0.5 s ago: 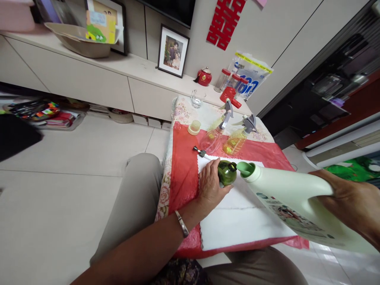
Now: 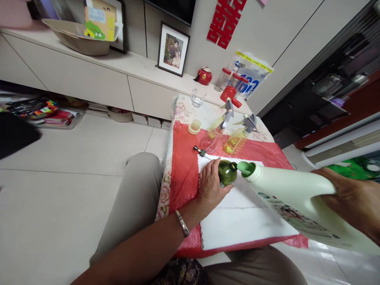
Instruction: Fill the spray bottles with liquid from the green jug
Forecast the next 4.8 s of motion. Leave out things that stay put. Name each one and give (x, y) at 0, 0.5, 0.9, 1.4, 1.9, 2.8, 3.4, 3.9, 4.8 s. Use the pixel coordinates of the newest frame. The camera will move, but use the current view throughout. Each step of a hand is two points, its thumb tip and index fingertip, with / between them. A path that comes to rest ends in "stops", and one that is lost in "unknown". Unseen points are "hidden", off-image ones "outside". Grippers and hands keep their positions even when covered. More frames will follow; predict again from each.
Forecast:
right hand: (322, 196)/(310, 181) (323, 194)/(313, 181) (326, 193)/(316, 181) stops

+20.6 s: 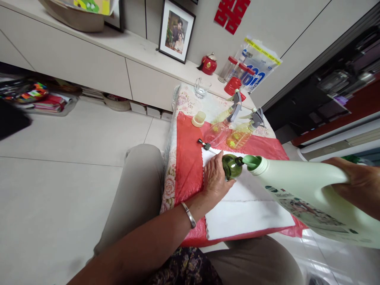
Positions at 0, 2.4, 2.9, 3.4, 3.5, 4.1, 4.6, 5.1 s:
pale green detergent jug: (315, 199) (315, 199) (314, 198) (312, 197) (312, 196) (308, 162) (276, 159) (280, 161)
left hand: (232, 179)/(223, 153) (232, 180)/(223, 152) (232, 180)/(223, 153) (232, 181)/(223, 152) (231, 181)/(223, 152) (215, 175)/(217, 153) (210, 165)/(212, 150) (203, 152)/(209, 146)

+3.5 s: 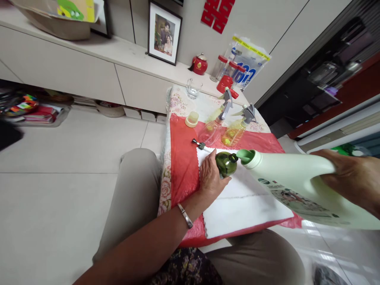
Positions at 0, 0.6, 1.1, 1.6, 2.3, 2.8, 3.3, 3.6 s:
pale green detergent jug: (305, 186) (300, 153) (270, 153) (274, 155) stops
dark pump head with dip tube: (201, 146) (201, 146) (201, 146) (201, 146) (198, 146) (191, 141) (238, 136) (245, 138)
left hand: (227, 178)/(217, 150) (211, 174)/(212, 152) (205, 164)/(206, 149) (197, 151)/(203, 145) (191, 146)/(195, 146) (182, 140)/(186, 138) (237, 123)/(236, 128) (246, 127)/(246, 132)
right hand: (323, 178)/(309, 162) (312, 164)/(315, 163) (282, 156)/(280, 158) (290, 179)/(296, 162) (303, 182)/(306, 174) (301, 181)/(304, 173) stops

